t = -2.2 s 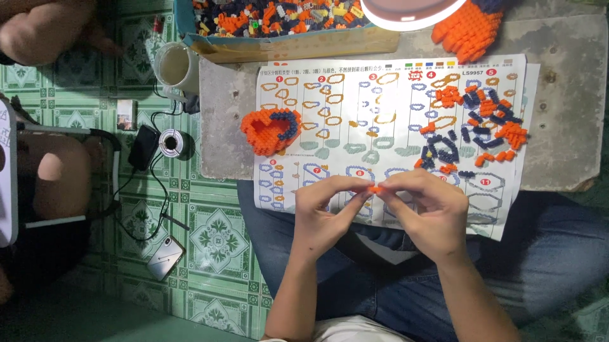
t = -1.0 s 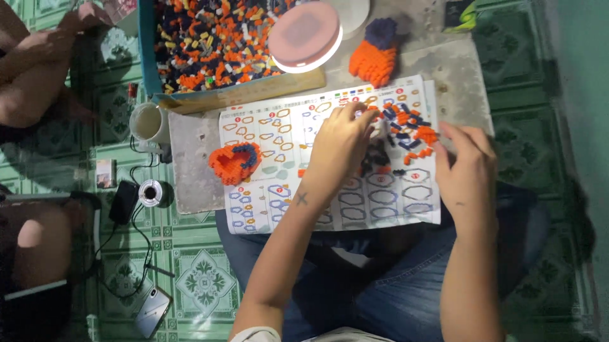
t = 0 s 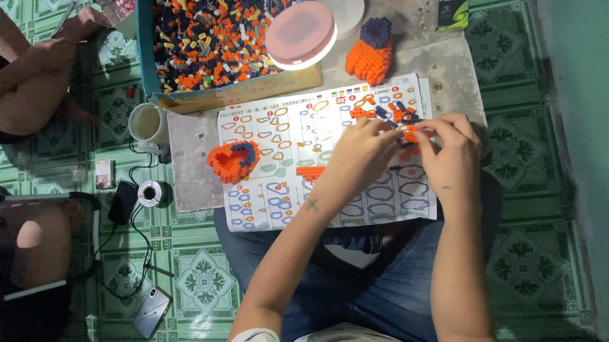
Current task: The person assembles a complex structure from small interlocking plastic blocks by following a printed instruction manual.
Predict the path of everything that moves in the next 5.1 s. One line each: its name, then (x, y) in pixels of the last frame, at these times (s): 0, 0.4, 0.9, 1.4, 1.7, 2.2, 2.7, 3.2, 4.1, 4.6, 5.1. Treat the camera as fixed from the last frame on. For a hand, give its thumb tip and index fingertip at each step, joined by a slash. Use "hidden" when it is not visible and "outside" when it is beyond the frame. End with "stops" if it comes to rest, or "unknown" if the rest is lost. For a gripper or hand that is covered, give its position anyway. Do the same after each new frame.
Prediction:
small orange block strip: hidden hidden (402, 125) (401, 125) (403, 127) (402, 136) (403, 119) (400, 124) (316, 228) (314, 239) (312, 234)
left hand: (393, 146)/(401, 136) (394, 132)/(397, 126) (381, 131)/(387, 124) (381, 141)/(391, 129) (382, 146)/(385, 131) (373, 145)/(380, 135) (208, 86)/(218, 87) (199, 81)/(206, 84) (319, 236)/(309, 225) (315, 245)/(302, 236) (313, 241)/(305, 230)
right hand: (417, 134)/(418, 126) (452, 134)/(437, 127) (403, 131)/(404, 127) (405, 140)/(406, 132) (404, 142)/(405, 132) (410, 139)/(410, 130) (412, 143)/(407, 122) (405, 139)/(403, 123) (323, 228)/(323, 225) (322, 243)/(321, 238) (322, 240)/(317, 233)

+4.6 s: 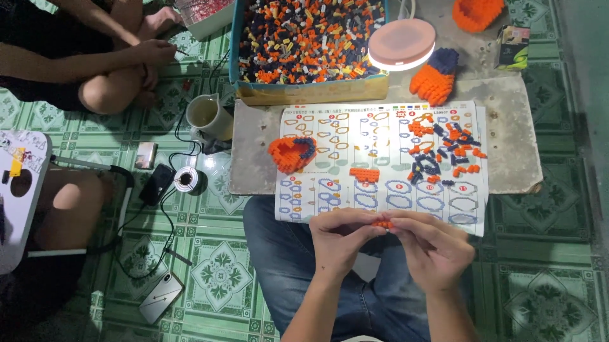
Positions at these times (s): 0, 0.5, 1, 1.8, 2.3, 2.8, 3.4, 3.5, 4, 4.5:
small orange block strip: (383, 224) (381, 219) (408, 196) (417, 186) (419, 186) (418, 187) (387, 217) (386, 216) (375, 210) (378, 208)
left hand: (379, 232)/(371, 220) (379, 228)/(374, 215) (328, 114)/(329, 118) (301, 42)/(313, 32) (306, 31)/(306, 30) (353, 132)/(364, 124) (383, 223)/(389, 208) (383, 223)/(387, 207) (379, 219)/(376, 207) (378, 214)/(378, 200)
right hand: (392, 228)/(393, 222) (389, 227)/(389, 217) (412, 207)/(417, 197) (423, 198)/(427, 185) (425, 198)/(428, 186) (421, 193)/(421, 187) (391, 223)/(386, 217) (393, 219)/(386, 213) (402, 211)/(403, 200) (391, 212)/(396, 205)

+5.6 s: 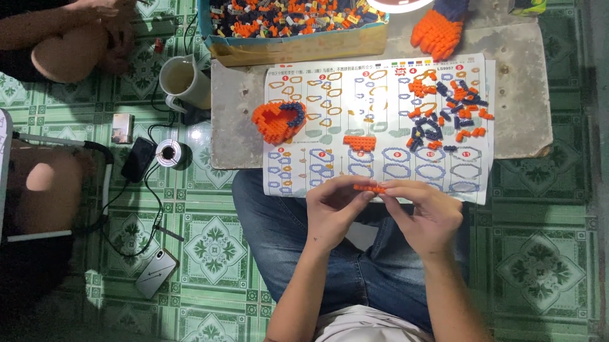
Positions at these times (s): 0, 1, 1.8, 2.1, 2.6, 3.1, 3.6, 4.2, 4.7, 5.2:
small orange block strip: (369, 188) (366, 188) (394, 173) (410, 164) (416, 134) (393, 121) (371, 124) hidden hidden hidden
left hand: (376, 194)/(371, 177) (374, 197)/(370, 179) (355, 154)/(353, 136) (364, 155)/(351, 136) (348, 147)/(350, 134) (357, 144)/(355, 125) (357, 137)/(352, 121) (360, 145)/(353, 128) (363, 144)/(355, 129) (363, 147)/(353, 133)
right hand: (381, 193)/(385, 186) (378, 196)/(380, 190) (402, 176)/(397, 168) (415, 169)/(411, 158) (425, 142)/(426, 127) (401, 134)/(397, 120) (378, 135)/(373, 123) (371, 140)/(366, 128) (368, 143)/(365, 133) (366, 148)/(362, 137)

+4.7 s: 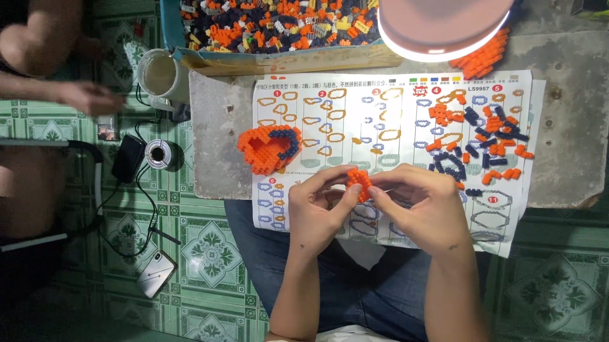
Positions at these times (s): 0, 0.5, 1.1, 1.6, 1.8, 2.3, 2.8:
left hand: (364, 190)/(356, 167) (365, 191)/(353, 172) (359, 186)/(350, 170) (363, 197)/(352, 183) (365, 195)/(355, 186) (363, 190)/(354, 170) (357, 173)/(361, 153)
right hand: (370, 191)/(367, 179) (367, 195)/(364, 182) (362, 189)/(359, 178) (367, 201)/(361, 190) (368, 202)/(362, 193) (382, 191)/(377, 181) (365, 177)/(364, 161)

